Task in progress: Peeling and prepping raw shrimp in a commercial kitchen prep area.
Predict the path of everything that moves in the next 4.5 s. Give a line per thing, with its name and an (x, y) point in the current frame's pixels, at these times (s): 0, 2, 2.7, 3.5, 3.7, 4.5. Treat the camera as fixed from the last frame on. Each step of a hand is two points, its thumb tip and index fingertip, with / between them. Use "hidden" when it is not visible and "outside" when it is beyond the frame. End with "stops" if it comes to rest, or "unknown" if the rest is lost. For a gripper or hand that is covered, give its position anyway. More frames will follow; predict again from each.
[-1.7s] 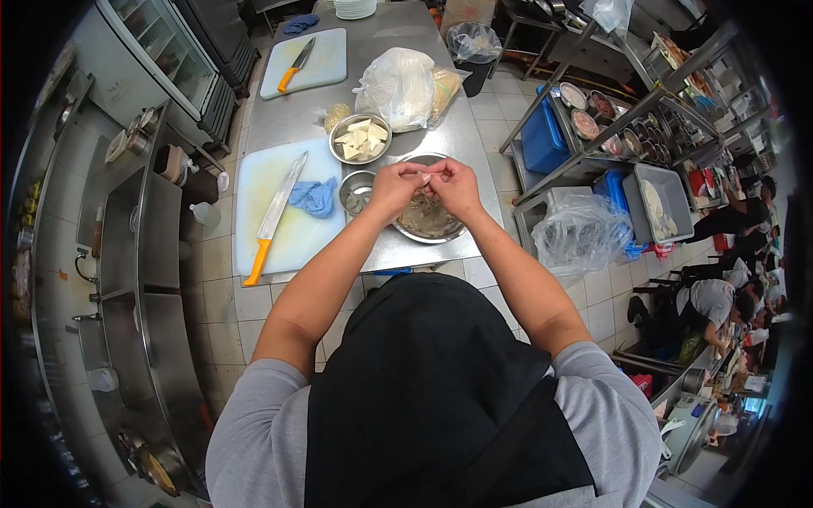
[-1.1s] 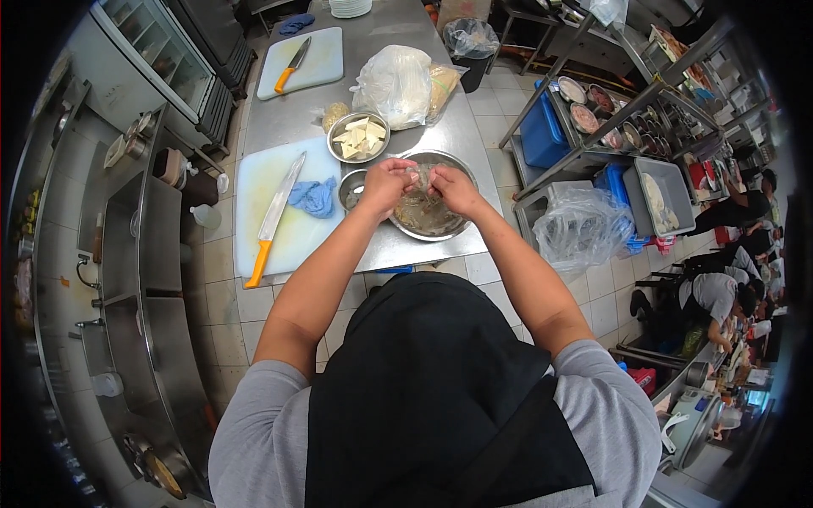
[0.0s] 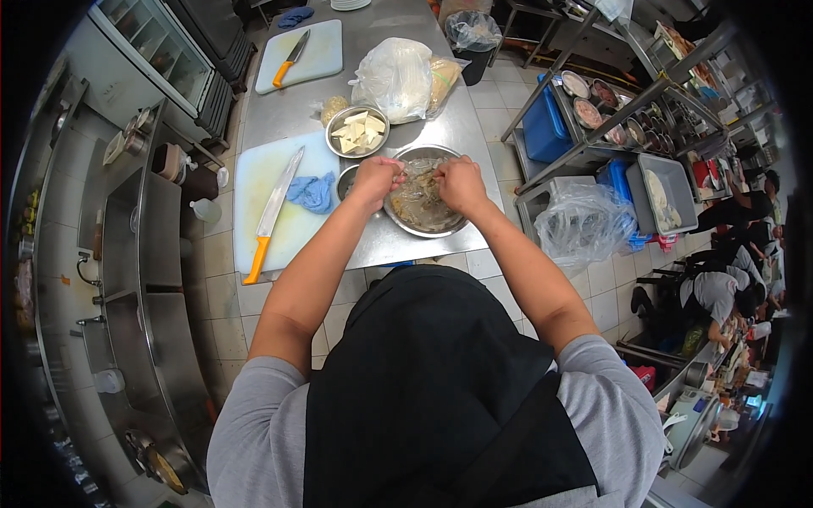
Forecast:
left hand: (402, 165)/(401, 166) (418, 175)/(413, 169) (400, 169)/(397, 163) (414, 207)/(411, 201) (414, 206)/(411, 200) (423, 184)/(426, 174)
right hand: (442, 180)/(439, 174) (428, 175)/(429, 173) (429, 192)/(429, 189) (456, 191)/(450, 186) (464, 185)/(458, 178) (447, 192)/(443, 186)

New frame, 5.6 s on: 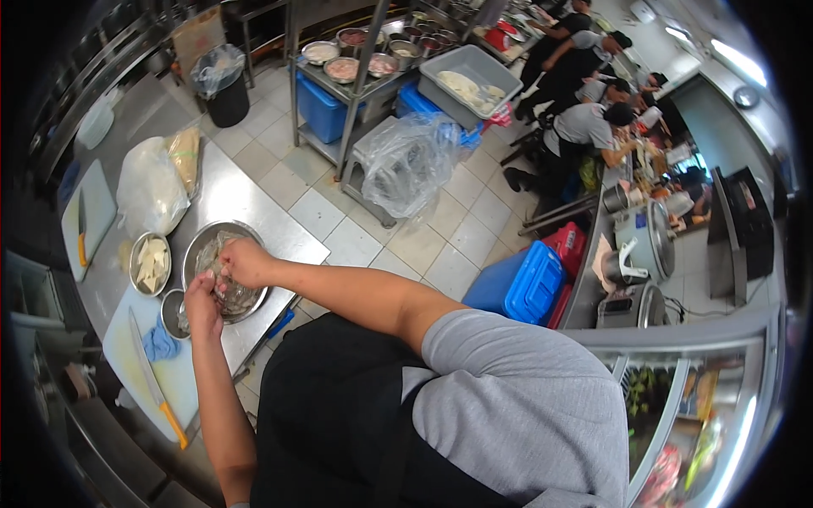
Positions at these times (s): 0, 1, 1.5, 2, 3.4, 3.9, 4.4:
raw grey shrimp: (218, 274) (221, 270) (221, 266) (223, 268) (212, 266) (180, 279) hidden
left hand: (209, 271)/(214, 273) (218, 268)/(221, 262) (220, 266)/(221, 260) (220, 270)/(219, 265) (205, 267)/(206, 257) (184, 280)/(181, 275) (231, 294)/(230, 290)
right hand: (224, 273)/(225, 269) (224, 265)/(222, 261) (223, 263)/(225, 260) (227, 263)/(225, 261) (214, 261)/(222, 266) (257, 243)/(256, 238) (250, 279)/(246, 273)

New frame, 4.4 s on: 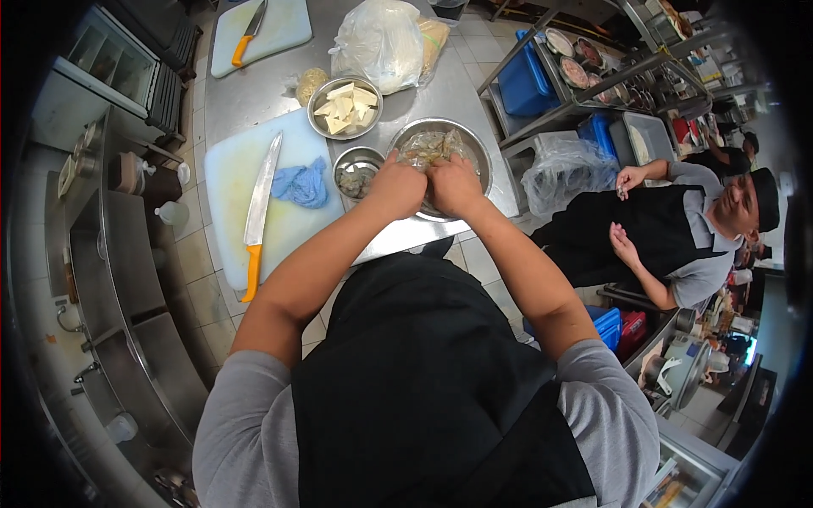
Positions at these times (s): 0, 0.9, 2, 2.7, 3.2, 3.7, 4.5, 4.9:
raw grey shrimp: hidden (439, 174) (435, 153) (433, 157) (435, 161) (436, 153) (423, 156) (417, 150)
left hand: (415, 189)/(414, 185) (419, 186)/(421, 173) (431, 151)/(429, 147) (431, 155)/(430, 149) (429, 156)/(428, 150) (435, 157)/(433, 149) (417, 155)/(416, 148) (405, 145)/(408, 141)
right hand: (437, 188)/(433, 180) (443, 179)/(446, 173) (440, 160)/(440, 153) (441, 162)/(439, 156) (440, 150)/(439, 153) (440, 155)/(445, 154) (437, 157)/(436, 160) (432, 153)/(431, 164)

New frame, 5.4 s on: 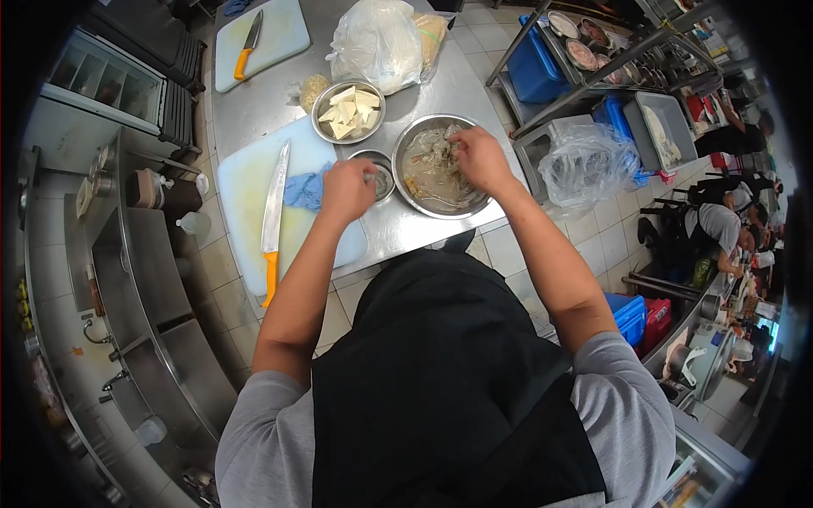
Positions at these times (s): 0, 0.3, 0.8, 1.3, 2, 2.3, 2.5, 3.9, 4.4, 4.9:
left hand: (372, 178)/(372, 167) (415, 174)/(422, 154) (410, 177)/(416, 161) (416, 172)/(421, 162) (427, 151)/(424, 144) (434, 145)/(430, 141) (437, 152)/(436, 147) (437, 150)/(437, 141) (444, 152)/(444, 148) (440, 150)/(443, 143)
right hand: (460, 153)/(452, 140) (431, 153)/(429, 140) (428, 159)/(427, 157) (434, 168)/(437, 160) (450, 174)/(452, 166) (450, 160)/(455, 159) (442, 160)/(449, 159) (451, 156)/(451, 143) (455, 157)/(459, 154) (456, 155)/(454, 153)

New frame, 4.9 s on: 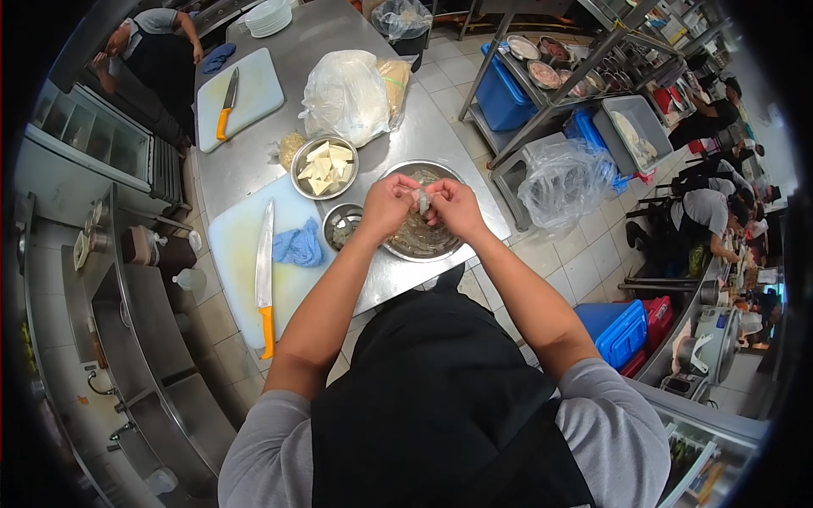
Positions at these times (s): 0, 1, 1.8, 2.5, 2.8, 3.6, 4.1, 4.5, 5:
raw grey shrimp: (422, 199) (416, 207) (409, 199) (402, 200) (398, 196) (405, 208) stops
left hand: (413, 197)/(416, 189) (416, 202)/(417, 201) (397, 200)/(397, 192) (389, 195)/(392, 189) (380, 192)/(384, 187) (402, 201)/(403, 200) (400, 200)/(400, 199) (406, 202)/(408, 198) (398, 203)/(399, 198)
right hand: (430, 199)/(428, 198) (424, 203)/(423, 203) (422, 193)/(419, 193) (413, 196)/(413, 203) (417, 194)/(417, 198) (413, 205)/(413, 200) (411, 207)/(409, 200) (417, 200)/(419, 200) (420, 201)/(419, 192)

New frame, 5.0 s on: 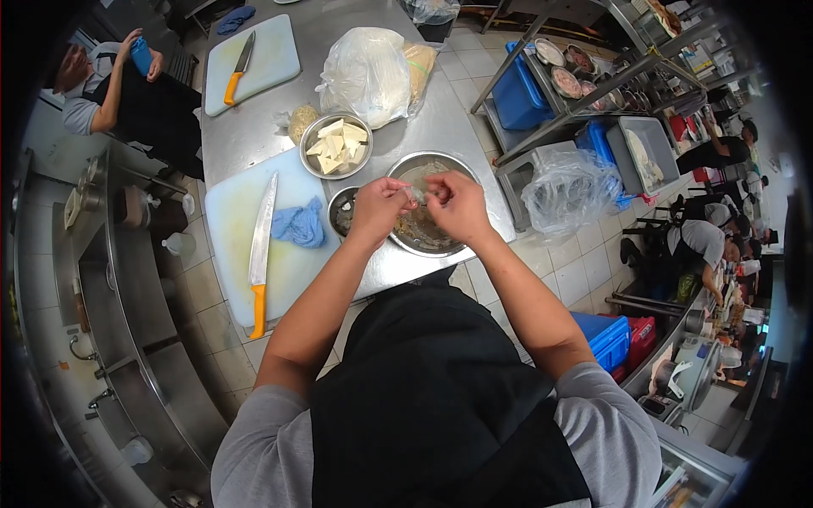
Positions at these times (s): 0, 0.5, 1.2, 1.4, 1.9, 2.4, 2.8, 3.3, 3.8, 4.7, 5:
left hand: (410, 193)/(411, 187) (417, 200)/(420, 194) (358, 225)/(365, 204) (409, 226)/(413, 198) (418, 215)/(416, 208) (425, 200)/(420, 202) (430, 182)/(429, 183) (412, 193)/(412, 188) (431, 204)/(434, 197) (432, 198)/(434, 196) (426, 196)/(428, 193)
right hand: (433, 195)/(433, 185) (432, 193)/(432, 194) (424, 226)/(424, 220) (420, 234)/(423, 225) (451, 207)/(448, 201) (443, 199)/(447, 195) (441, 200)/(439, 191) (441, 211)/(444, 199) (450, 212)/(458, 198) (442, 211)/(444, 206) (446, 209)/(447, 207)

